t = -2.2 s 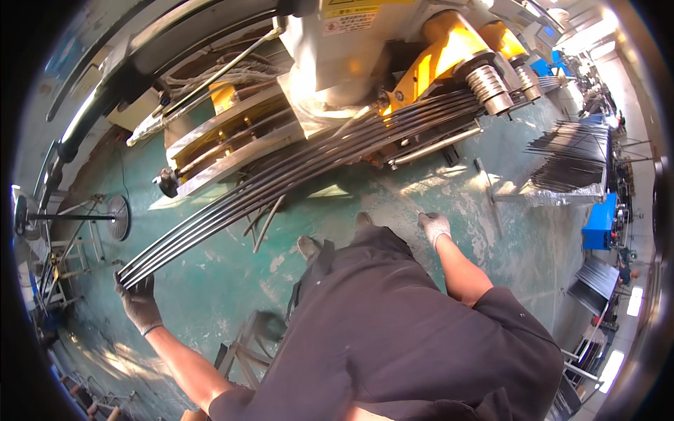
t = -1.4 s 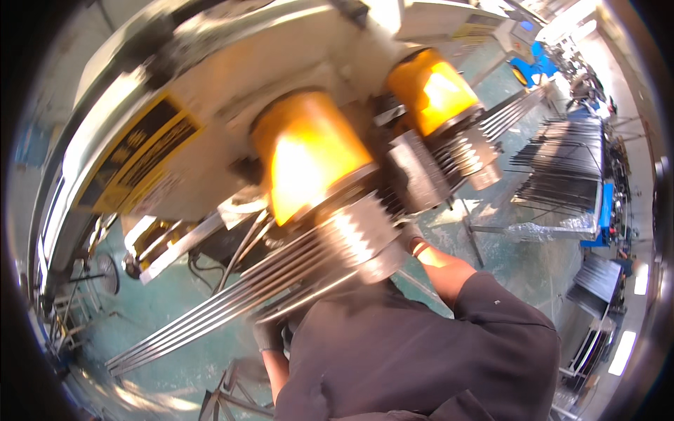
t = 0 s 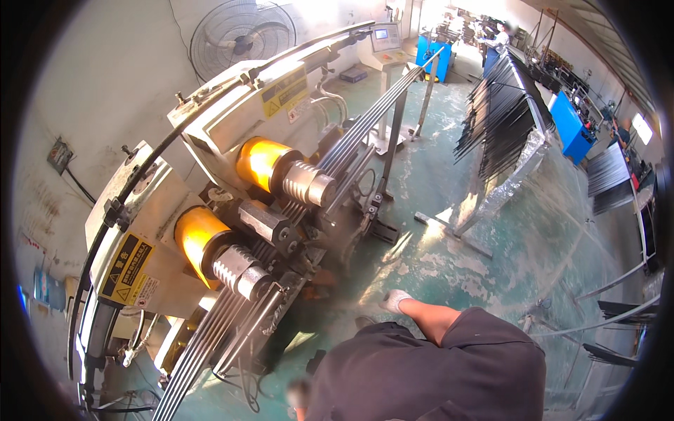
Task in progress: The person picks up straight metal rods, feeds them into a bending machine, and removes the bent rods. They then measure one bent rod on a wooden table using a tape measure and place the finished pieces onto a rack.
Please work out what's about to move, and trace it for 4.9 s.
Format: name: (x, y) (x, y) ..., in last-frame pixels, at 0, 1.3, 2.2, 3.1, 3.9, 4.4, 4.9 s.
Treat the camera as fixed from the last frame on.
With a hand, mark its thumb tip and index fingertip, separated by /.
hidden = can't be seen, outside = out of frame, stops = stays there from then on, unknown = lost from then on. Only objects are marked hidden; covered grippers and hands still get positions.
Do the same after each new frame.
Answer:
bundle of dark metal rods: (290, 216) (304, 254) (286, 225) (284, 234) (302, 246) (299, 246) (389, 246)
left hand: (304, 381)/(301, 381) (57, 185)/(70, 171) (85, 141)/(78, 115) (50, 142)/(51, 139) (57, 187)/(57, 187) (55, 192)/(58, 197) unknown
right hand: (380, 305)/(385, 302) (323, 230)/(319, 228) (282, 205)/(280, 205) (282, 204)/(278, 203) (282, 216)/(280, 213) (282, 221)/(279, 213) (387, 237)/(384, 240)

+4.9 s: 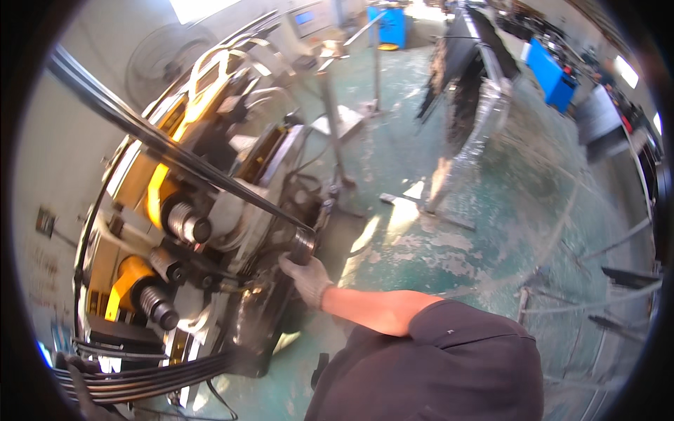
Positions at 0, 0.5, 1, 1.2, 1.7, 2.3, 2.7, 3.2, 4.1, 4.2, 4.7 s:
bundle of dark metal rods: (293, 263) (445, 274) (524, 243) (538, 247) (582, 190) (509, 109) (499, 94) (489, 82) stops
U-shaped bent metal rod: hidden hidden hidden hidden hidden hidden hidden (520, 90) (557, 263) (547, 273) (494, 309)
right hand: (282, 258)/(282, 260) (465, 236)/(462, 240) (549, 212)/(549, 213) (564, 218)/(562, 219) (594, 142)/(593, 145) (509, 77)/(510, 77) (492, 71)/(490, 68) (508, 81)/(500, 75) (557, 238)/(554, 235) (553, 256)/(549, 254) (530, 316)/(529, 314)

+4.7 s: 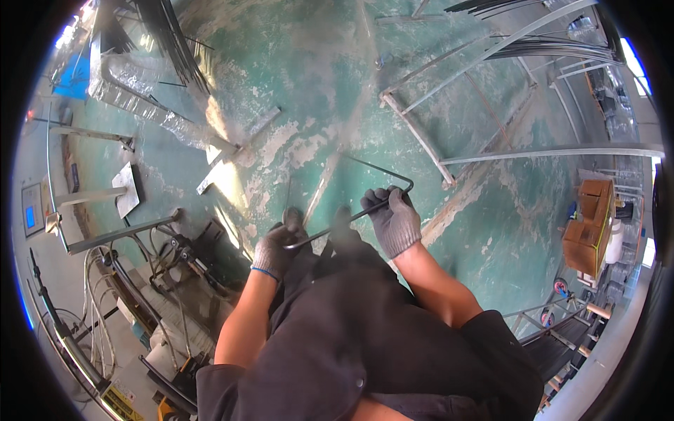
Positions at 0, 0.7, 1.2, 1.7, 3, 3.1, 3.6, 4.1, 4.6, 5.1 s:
U-shaped bent metal rod: (348, 220) (333, 237) (341, 230) (321, 213) (74, 76) (81, 62) (112, 21) (117, 4) stops
U-shaped bent metal rod: (82, 51) (82, 51) (82, 51) (82, 51) (82, 51) (82, 51) (82, 51) (91, 36) (90, 50) (101, 34)
left hand: (285, 227)/(290, 227) (267, 232)/(277, 230) (272, 230)/(272, 219) (275, 214)/(279, 211) (139, 173)/(139, 169) (126, 170)/(126, 166) (89, 88)/(87, 87) (110, 59)/(100, 60) stops
right hand: (395, 187)/(390, 187) (393, 217)/(387, 219) (391, 215)/(383, 217) (361, 192)/(361, 191) (132, 42)/(130, 38) (129, 35)/(129, 32) (144, 5)/(147, 3) (116, 7)/(117, 6) (110, 19)/(111, 21) outside/(119, 2)

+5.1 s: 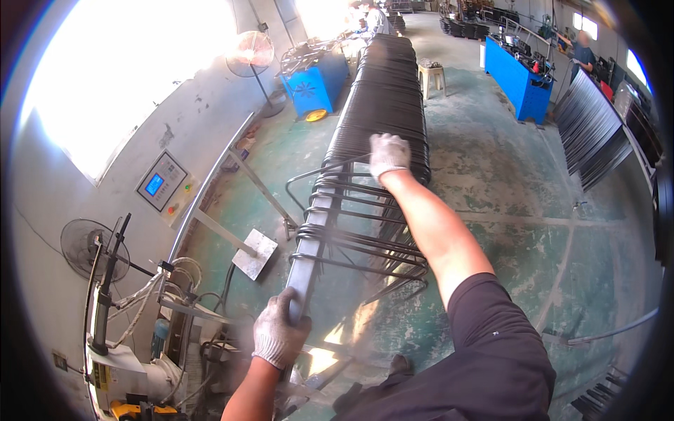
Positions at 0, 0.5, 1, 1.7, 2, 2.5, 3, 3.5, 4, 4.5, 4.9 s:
bundle of dark metal rods: (358, 242) (358, 242) (376, 219) (357, 238) (337, 240) hidden hidden hidden hidden hidden hidden
U-shaped bent metal rod: (360, 267) (360, 267) (369, 235) hidden hidden hidden hidden hidden hidden hidden hidden
left hand: (306, 321)/(292, 294) (306, 320)/(292, 292) (307, 318)/(296, 292) (294, 371)/(285, 351) outside outside outside outside outside unknown
right hand: (380, 144)/(381, 146) (392, 195)/(392, 181) (310, 229)/(305, 219) (294, 254)/(305, 247) (305, 277)/(306, 264) (346, 411)/(351, 402) outside unknown

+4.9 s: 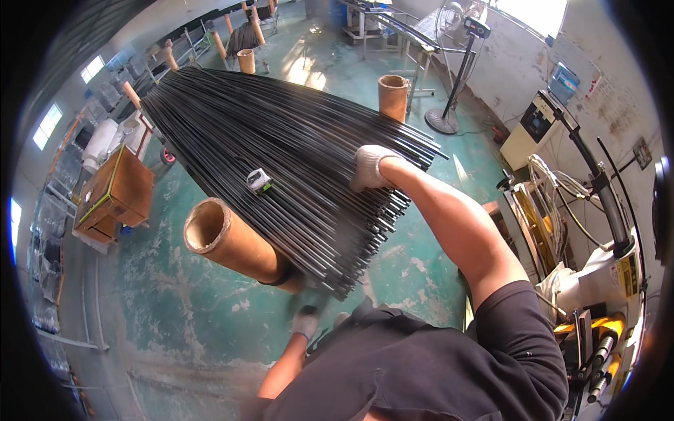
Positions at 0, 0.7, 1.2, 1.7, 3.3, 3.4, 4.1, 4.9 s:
bundle of dark metal rods: (284, 132) (285, 131) (390, 210) (437, 314) (583, 376) (584, 376) (583, 373) (573, 327)
left hand: (316, 311)/(317, 313) (314, 320)/(315, 321) (353, 327)/(355, 323) (397, 274)/(418, 273) (591, 303)/(589, 306) (592, 303)/(590, 307) (601, 276)/(599, 271) (586, 287)/(586, 278)
right hand: (358, 188)/(368, 179) (346, 179)/(371, 184) (475, 295)/(486, 285) (493, 378)/(500, 374) (577, 395)/(585, 390) (579, 395)/(586, 390) (579, 391)/(579, 391) (565, 399)/(567, 393)

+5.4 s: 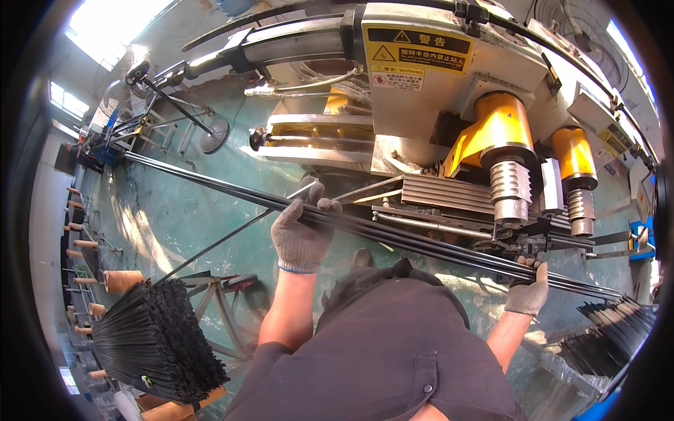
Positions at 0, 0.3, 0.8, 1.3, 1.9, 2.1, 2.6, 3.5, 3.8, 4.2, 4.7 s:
bundle of dark metal rods: (390, 236) (395, 241) (374, 258) (278, 301) (291, 278) (326, 285) (471, 247) (486, 209) (498, 199) (502, 201) (508, 202)
single straight metal rod: (168, 276) (176, 292) (157, 324) (121, 334) (120, 331) hidden hidden hidden hidden hidden hidden
left hand: (297, 202)/(311, 180) (307, 214)/(313, 186) (287, 238)/(298, 219) (169, 283)/(177, 278) (217, 277)/(228, 274) (226, 261)/(237, 259) (259, 192)/(271, 183) (313, 163)/(328, 165) (312, 149)/(327, 152) (302, 154)/(316, 154) (358, 162)/(368, 167)
right hand: (546, 263)/(539, 264) (547, 264)/(541, 265) (548, 267)/(543, 272) (542, 282)/(536, 290) (511, 297)/(511, 293) (503, 306)/(509, 294) (547, 253)/(546, 251) (531, 209)/(525, 205) (523, 193)/(519, 196) (528, 198)/(521, 195) (534, 200)/(522, 199)

